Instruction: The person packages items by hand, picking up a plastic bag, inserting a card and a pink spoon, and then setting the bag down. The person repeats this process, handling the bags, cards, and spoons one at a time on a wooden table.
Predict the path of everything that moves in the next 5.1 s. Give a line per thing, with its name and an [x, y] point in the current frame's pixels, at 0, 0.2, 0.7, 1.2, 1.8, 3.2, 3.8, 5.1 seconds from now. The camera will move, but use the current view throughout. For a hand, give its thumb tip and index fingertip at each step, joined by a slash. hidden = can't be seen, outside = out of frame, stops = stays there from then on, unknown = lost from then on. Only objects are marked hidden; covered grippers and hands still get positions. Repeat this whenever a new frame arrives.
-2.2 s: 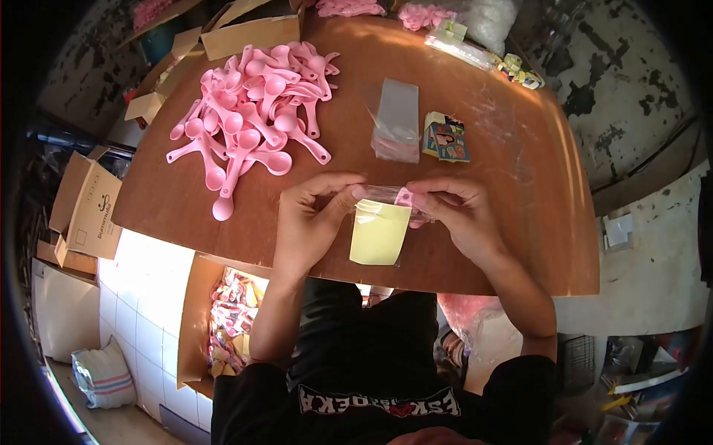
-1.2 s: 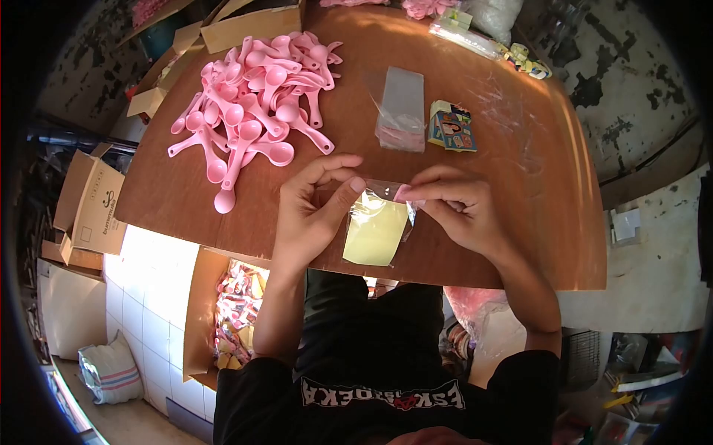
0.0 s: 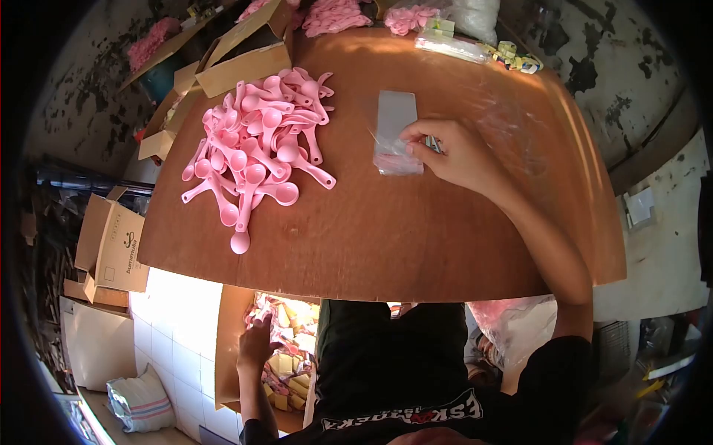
clear plastic bag: [397, 131] [396, 131] [395, 136] [366, 193] [393, 205] [410, 211] [423, 174] [340, 245]
blue printed card with yellow back: [446, 149] [446, 149] [446, 149] [446, 149] [447, 151] [408, 223] [413, 183] [308, 231]
left hand: [282, 344]/[271, 320] [323, 356]/[327, 336] [379, 168]/[392, 132] [366, 196]/[365, 162] [390, 175]/[393, 176] [424, 202]/[428, 175] [437, 231]/[433, 193] [301, 217]/[309, 198]
right hand: [413, 151]/[411, 139] [407, 147]/[407, 146] [407, 156]/[406, 151] [457, 170]/[452, 158] [467, 166]/[462, 153] [437, 208]/[425, 192] [454, 177]/[445, 160] [407, 236]/[393, 227]

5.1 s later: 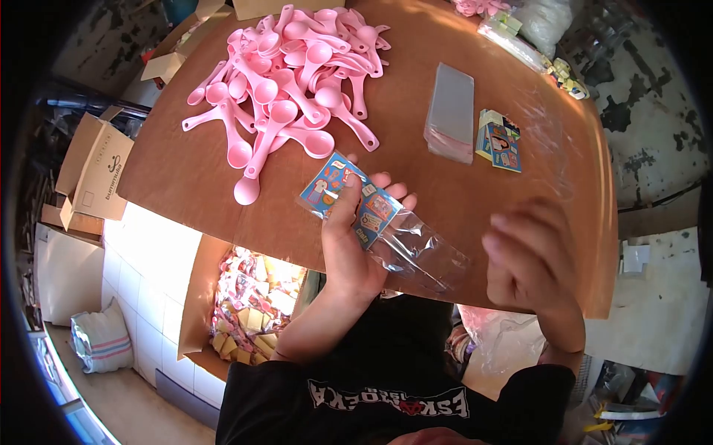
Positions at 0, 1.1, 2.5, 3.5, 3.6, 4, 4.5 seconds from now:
clear plastic bag: [384, 225] [409, 215] [516, 232] [533, 282] [547, 274] [519, 234] [507, 230]
blue printed card with yellow back: [350, 200] [373, 187] [508, 248] [510, 310] [510, 309] [498, 265] [497, 252]
pink plastic spoon: [346, 117] [496, 293] [546, 251] [553, 317] [551, 312] [537, 267] [533, 247]
left hand: [345, 181]/[357, 159] [358, 155]/[375, 151] [507, 244]/[509, 181] [507, 271]/[537, 233] [511, 272]/[539, 229] [499, 229]/[504, 161] [504, 206]/[502, 153]
right hand: [486, 243]/[484, 233] [509, 319]/[518, 316] [554, 236]/[551, 222] [569, 241]/[579, 243] [611, 223]/[611, 227] [589, 172]/[590, 164] [572, 167]/[583, 162]

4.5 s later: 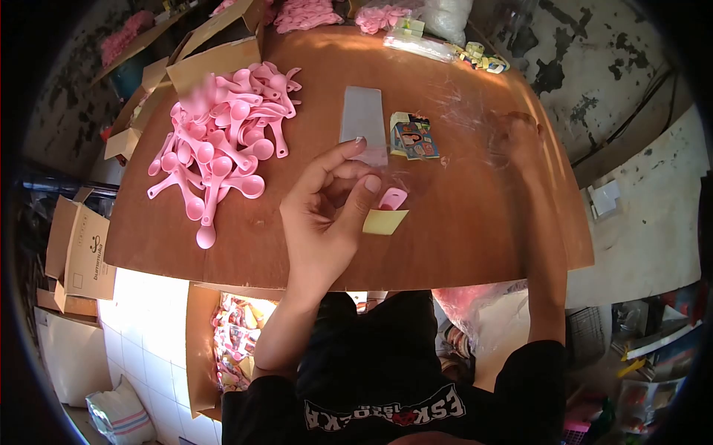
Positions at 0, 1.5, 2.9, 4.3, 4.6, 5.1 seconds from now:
clear plastic bag: [385, 200] [375, 222] [355, 290] hidden hidden hidden
blue printed card with yellow back: [384, 221] [374, 236] [351, 300] hidden hidden hidden
left hand: [374, 182]/[358, 142] [351, 202]/[359, 188] [333, 298]/[327, 255] [303, 396]/[302, 397] [306, 397]/[307, 401] [309, 391]/[311, 394]
right hand: [494, 134]/[505, 126] [406, 196]/[397, 190] [516, 120]/[512, 102] [482, 163]/[481, 150] [478, 141]/[477, 127] [436, 143]/[433, 134]

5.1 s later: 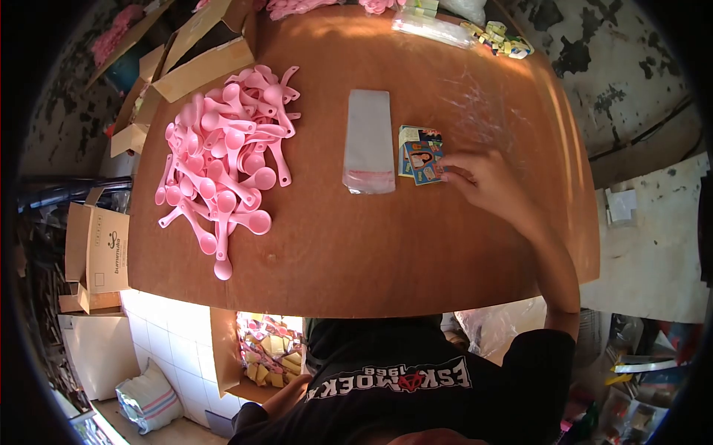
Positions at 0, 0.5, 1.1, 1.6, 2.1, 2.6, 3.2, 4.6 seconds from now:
clear plastic bag: [369, 141] [369, 141] [369, 141] [369, 142] [370, 141] [371, 141] [371, 143] [358, 220]
left hand: [325, 375]/[327, 377] [307, 369]/[307, 371] [339, 284]/[349, 261] [351, 182]/[344, 167] [351, 175]/[352, 171] [353, 174]/[356, 169] [354, 174]/[356, 169] [356, 228]/[367, 211]
right hand: [446, 179]/[444, 167] [380, 170]/[382, 165] [376, 165]/[374, 165] [376, 157]/[372, 155] [385, 369]/[350, 338] unknown

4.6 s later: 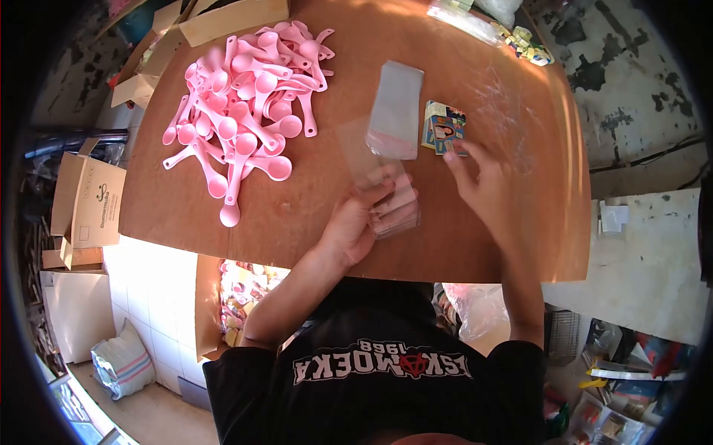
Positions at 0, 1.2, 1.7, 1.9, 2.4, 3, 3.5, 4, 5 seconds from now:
clear plastic bag: [379, 180] [358, 170] [389, 191] [388, 191] [393, 186] [399, 216] [328, 218] [310, 231] [359, 197]
blue printed card with yellow back: [449, 135] [423, 219] [403, 207] [396, 200] [400, 191] [392, 205] [321, 193] [290, 207] [334, 174]
pink plastic spoon: [306, 108] [306, 108] [306, 108] [306, 108] [306, 108] [306, 108] [306, 108] [308, 112] [404, 234]
left hand: [386, 182]/[394, 169] [377, 172]/[380, 158] [410, 190]/[416, 182] [403, 189]/[410, 180] [424, 224]/[432, 215] [384, 211]/[402, 198] [326, 195]/[342, 173] [296, 209]/[308, 188] [351, 172]/[353, 160]
right hand: [444, 163]/[452, 154] [441, 232]/[448, 214] [432, 218]/[435, 202] [422, 231]/[427, 208] [423, 215]/[433, 197] [409, 222]/[413, 215] [378, 253]/[378, 241] [314, 154]/[313, 141] [436, 260]/[440, 253]

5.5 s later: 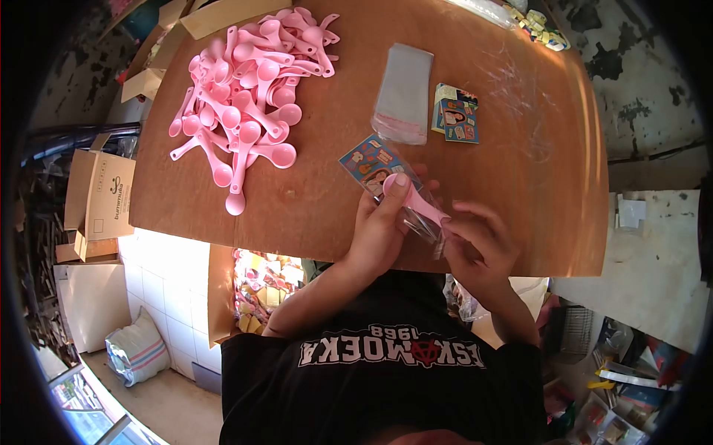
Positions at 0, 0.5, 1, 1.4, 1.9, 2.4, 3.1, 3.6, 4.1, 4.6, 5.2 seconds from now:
clear plastic bag: [397, 191] [473, 149] [434, 182] [437, 234] [443, 242] [414, 197] [411, 181] [420, 200] [415, 216] [413, 225] [250, 302]
blue printed card with yellow back: [377, 169] [467, 146] [435, 217] [405, 275] hidden hidden hidden [413, 223] [414, 237] [409, 241] [248, 311]
pink plastic spoon: [414, 200] [469, 154] hidden hidden hidden hidden [407, 181] [402, 190] [405, 192] [400, 199] [253, 283]
left hand: [396, 175]/[412, 166] [357, 170]/[334, 142] [445, 197]/[434, 151] [433, 203]/[443, 194] [435, 220]/[439, 217] [396, 187]/[409, 173] [432, 200]/[421, 138] [416, 193]/[423, 171] [398, 180]/[416, 172] [386, 192]/[399, 190] [260, 293]/[258, 280]
right hand: [453, 224]/[457, 212] [511, 127]/[510, 116] [467, 165]/[469, 164] [461, 201]/[465, 192] [472, 217]/[468, 208] [547, 122]/[552, 114] [441, 183]/[443, 172] [446, 192]/[440, 175] [450, 186]/[445, 175] [454, 201]/[447, 196] [463, 224]/[464, 196]

